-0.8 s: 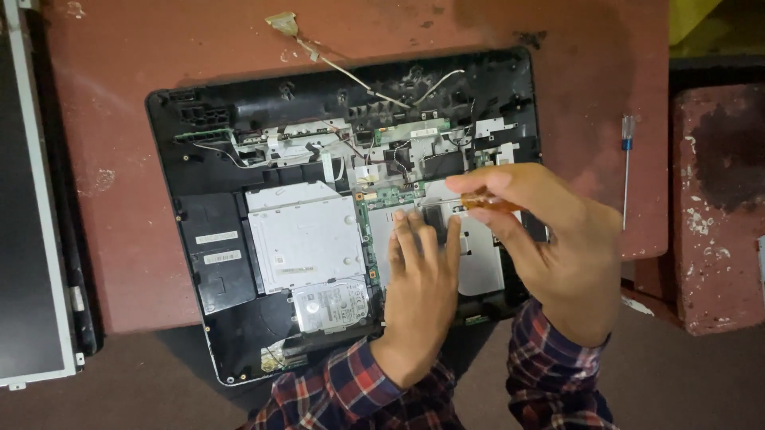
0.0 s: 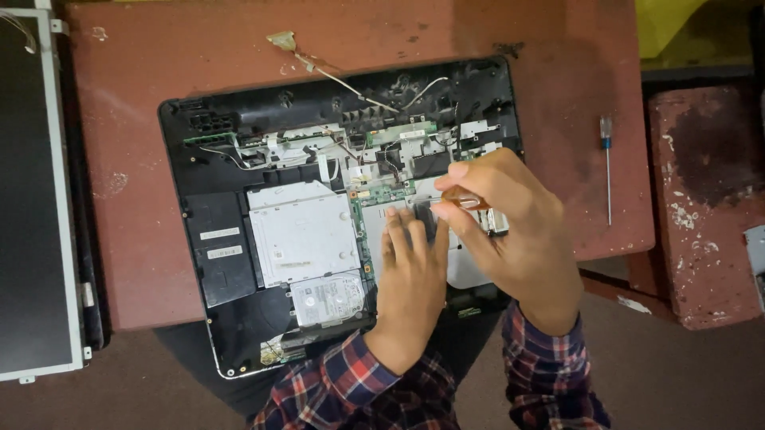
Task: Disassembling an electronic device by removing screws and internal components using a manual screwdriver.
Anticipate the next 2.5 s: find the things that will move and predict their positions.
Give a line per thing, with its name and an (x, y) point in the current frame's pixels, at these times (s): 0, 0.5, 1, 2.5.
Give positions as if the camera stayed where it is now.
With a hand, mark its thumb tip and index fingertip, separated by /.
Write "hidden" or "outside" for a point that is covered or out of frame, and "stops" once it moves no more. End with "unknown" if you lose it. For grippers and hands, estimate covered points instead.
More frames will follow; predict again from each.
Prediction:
orange-handled screwdriver: (464, 202) (475, 186) (515, 167) (533, 149)
right hand: (440, 206)/(443, 176) (450, 192)/(470, 163) (492, 174)/(560, 123) (492, 159)/(564, 109)

